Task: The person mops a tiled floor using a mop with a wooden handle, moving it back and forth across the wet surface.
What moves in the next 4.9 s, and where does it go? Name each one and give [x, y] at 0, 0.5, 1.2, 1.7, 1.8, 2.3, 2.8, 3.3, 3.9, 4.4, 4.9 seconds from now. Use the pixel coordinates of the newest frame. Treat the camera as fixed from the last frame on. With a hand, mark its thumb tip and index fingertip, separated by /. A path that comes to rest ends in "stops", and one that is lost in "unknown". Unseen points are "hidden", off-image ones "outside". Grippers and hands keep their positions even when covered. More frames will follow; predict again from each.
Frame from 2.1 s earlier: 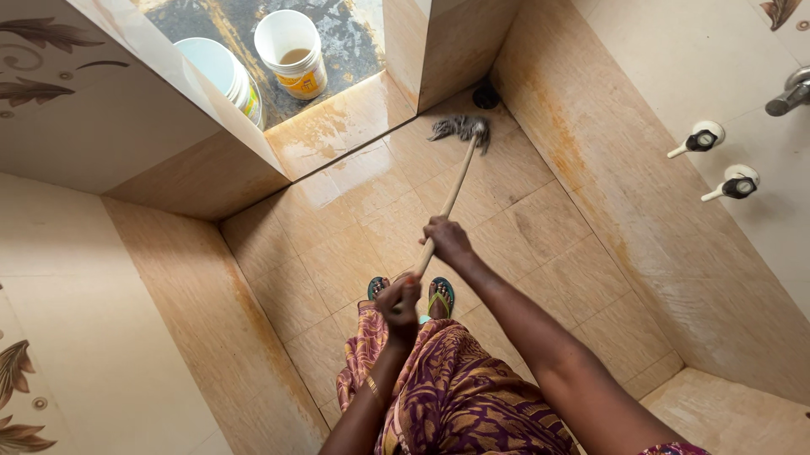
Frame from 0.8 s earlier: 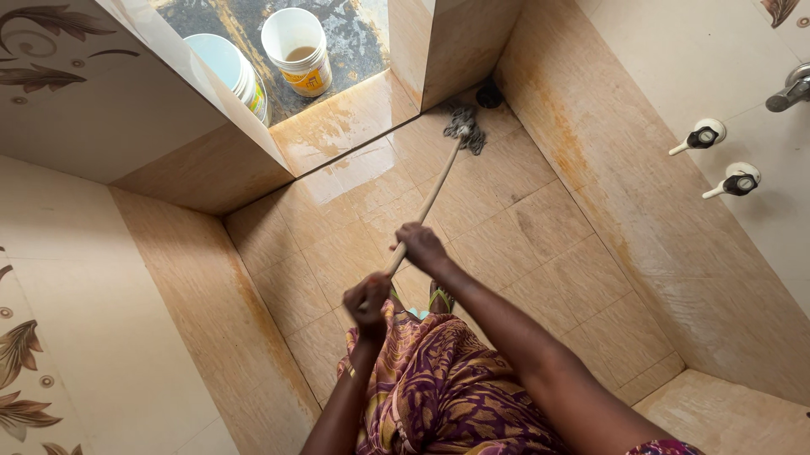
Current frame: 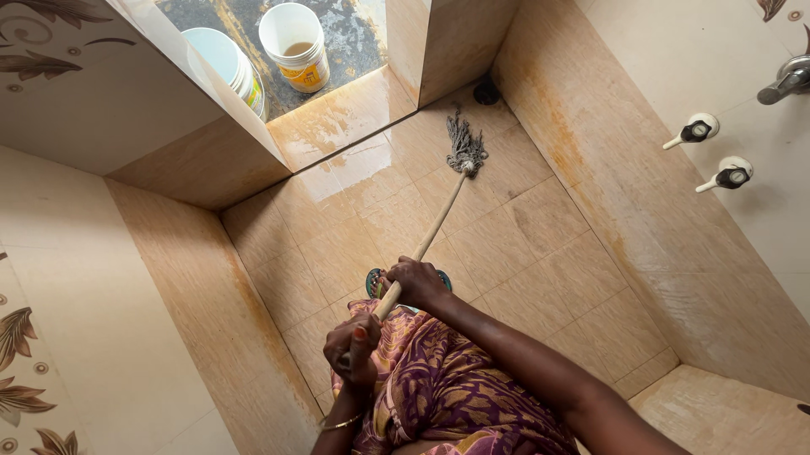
string mop with wooden handle: [429, 238] [475, 190] [400, 238] [462, 208] [453, 210] [392, 221] [471, 210] [393, 204] [349, 208] [417, 218] [463, 226]
left hand: [358, 326]/[367, 345] [442, 247]/[442, 264] [277, 298]/[287, 307] [381, 240]/[391, 264] [354, 236]/[367, 262] [202, 241]/[229, 262] [381, 208]/[386, 233] [276, 229]/[289, 259] [160, 209]/[188, 248] [264, 201]/[275, 224] [373, 223]/[378, 256]
right hand: [382, 282]/[393, 289] [440, 227]/[452, 227] [342, 279]/[355, 276] [413, 237]/[427, 235] [403, 239]/[415, 235] [339, 247]/[350, 237] [430, 220]/[441, 219] [340, 214]/[350, 220] [293, 224]/[300, 229] [362, 227]/[368, 227] [417, 225]/[427, 236]

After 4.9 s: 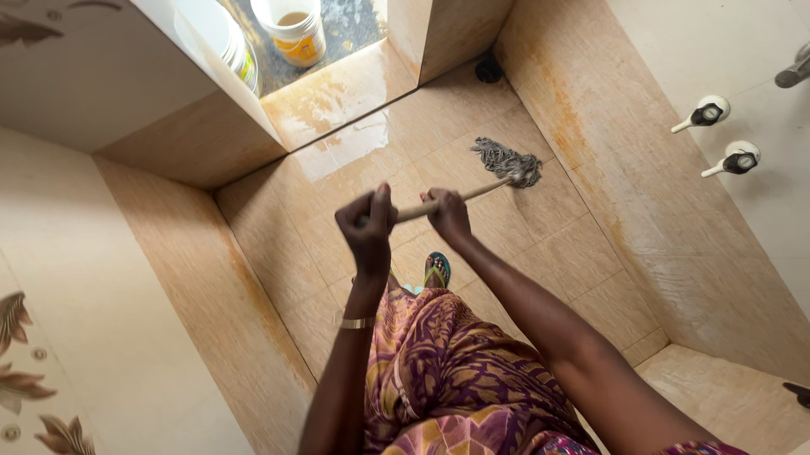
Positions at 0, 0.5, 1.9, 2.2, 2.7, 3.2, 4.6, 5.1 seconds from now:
string mop with wooden handle: [471, 195] [360, 203] [499, 222] [438, 210] [323, 222] [327, 192] [392, 173] [375, 204]
left hand: [382, 186]/[387, 221] [262, 261]/[286, 289] [404, 203]/[412, 236] [318, 214]/[335, 247] [247, 297]/[280, 339] [389, 269]/[383, 296] [314, 240]/[329, 270] [159, 237]/[186, 286]
right hand: [420, 196]/[430, 208] [305, 225]/[317, 233] [448, 224]/[458, 228] [379, 214]/[386, 219] [274, 268]/[293, 265] [313, 234]/[324, 228] [334, 213]/[353, 216] [318, 235]/[328, 232]

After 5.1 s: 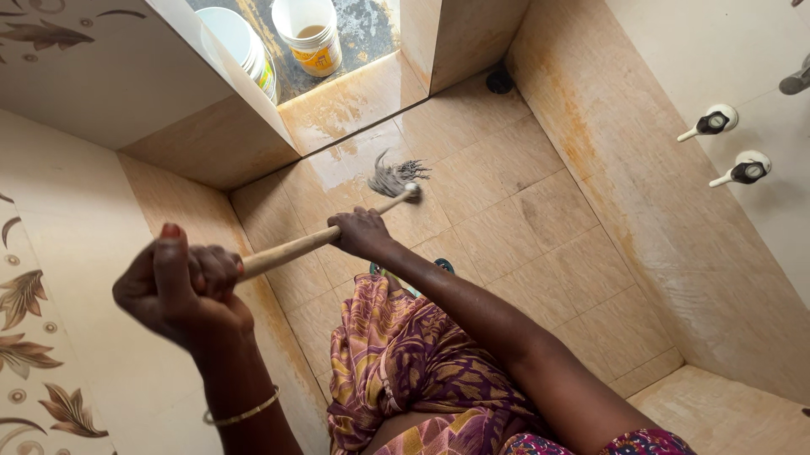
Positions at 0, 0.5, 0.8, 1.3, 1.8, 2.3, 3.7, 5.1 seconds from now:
string mop with wooden handle: [381, 209] [487, 226] [538, 236] [467, 199] [380, 208] [451, 203] [341, 225] [476, 175]
left hand: [173, 232]/[195, 278] [342, 197]/[354, 216] [448, 220]/[453, 247] [375, 207]/[391, 237] [200, 238]/[228, 279] [311, 170]/[316, 208] [248, 291]/[272, 345] [419, 216]/[430, 240]
right hand: [327, 237]/[337, 235] [436, 235]/[443, 233] [491, 241]/[505, 231] [424, 210]/[439, 194] [335, 239]/[344, 226] [408, 216]/[416, 213] [298, 260]/[304, 245] [440, 199]/[453, 202]

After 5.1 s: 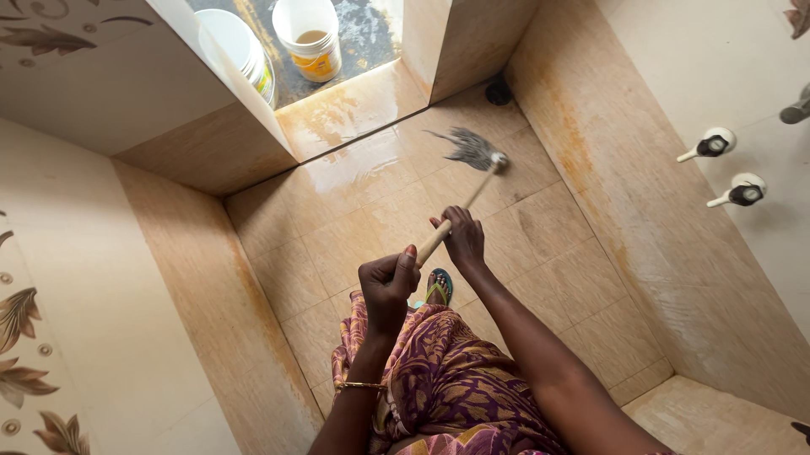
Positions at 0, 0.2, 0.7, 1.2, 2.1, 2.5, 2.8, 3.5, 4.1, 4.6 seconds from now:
string mop with wooden handle: [468, 202] [485, 216] [389, 216] [339, 237] [546, 274] [498, 233] [413, 212] [351, 221] [516, 269] [565, 321]
left hand: [410, 249]/[421, 274] [422, 249]/[422, 285] [352, 288]/[366, 311] [103, 308]/[166, 351] [463, 237]/[461, 261] [418, 212]/[417, 245] [319, 257]/[329, 304] [158, 249]/[193, 298] [418, 209]/[412, 235] [524, 261]/[500, 285]
right hand: [432, 222]/[445, 224] [442, 224]/[452, 228] [346, 239]/[351, 233] [284, 278]/[291, 269] [493, 270]/[515, 258] [437, 227]/[456, 218] [349, 232]/[363, 213] [303, 252]/[314, 238] [467, 265]/[476, 264] [509, 293]/[527, 294]

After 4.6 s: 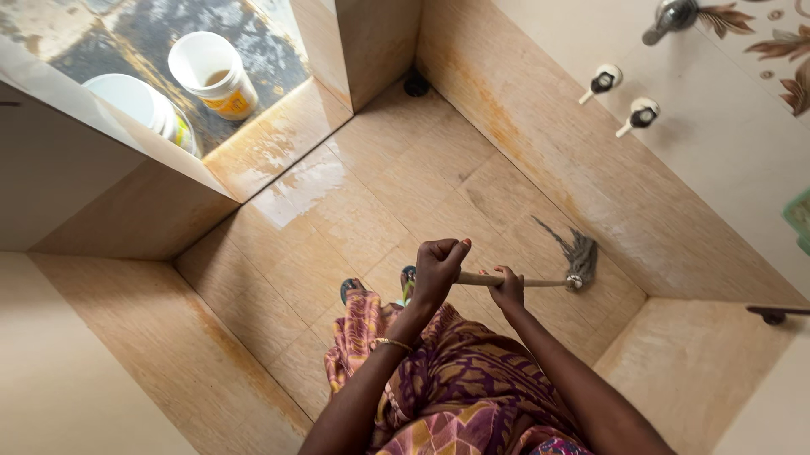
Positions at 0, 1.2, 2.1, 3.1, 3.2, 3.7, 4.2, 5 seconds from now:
string mop with wooden handle: [528, 283] [300, 233] [395, 236] [236, 298] [248, 299] [380, 247] [368, 236] [234, 289]
left hand: [465, 239]/[450, 269] [149, 307]/[182, 345] [236, 263]/[261, 291] outside outside [218, 306]/[230, 302] [240, 298]/[263, 333] [143, 424]/[202, 452]
right hand: [476, 272]/[494, 268] [267, 277]/[284, 266] [361, 250]/[372, 246] [206, 337]/[215, 326] [213, 339]/[222, 328] [355, 272]/[357, 264] [343, 247]/[345, 249] [232, 331]/[251, 320]

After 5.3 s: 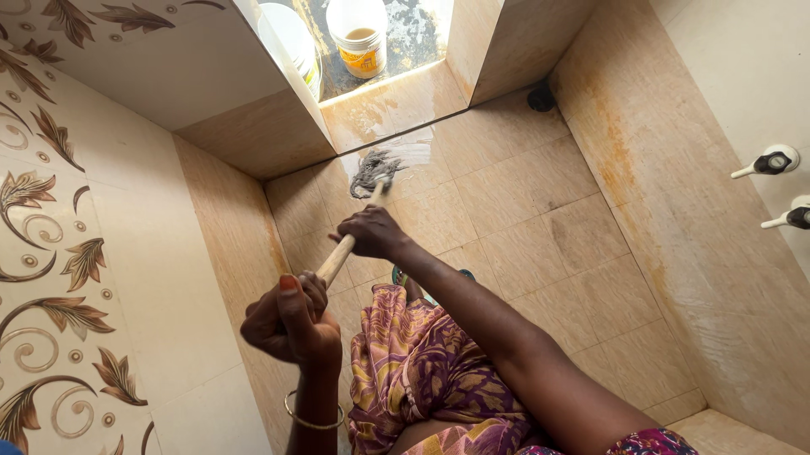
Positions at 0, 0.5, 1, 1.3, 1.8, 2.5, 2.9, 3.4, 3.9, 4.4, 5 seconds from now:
string mop with wooden handle: [372, 202] [462, 180] [515, 228] [523, 240] [442, 199] [420, 220] [502, 251] [501, 255] [402, 213] [384, 235] [500, 264]
left hand: [285, 282]/[306, 323] [419, 226]/[413, 259] [415, 212]/[407, 249] [444, 220]/[435, 254] [326, 240]/[336, 284] [232, 234]/[256, 270] [369, 228]/[376, 259] [388, 225]/[395, 262] [276, 267]/[294, 315] [188, 271]/[216, 317] [382, 238]/[391, 272]
right hand: [332, 236]/[351, 241] [431, 199]/[441, 205] [466, 231]/[480, 238] [480, 232]/[485, 234] [394, 210]/[397, 206] [369, 248]/[376, 238] [453, 263]/[461, 262] [454, 244]/[463, 259] [353, 227]/[368, 237] [341, 257]/[347, 259] [463, 266]/[465, 266]

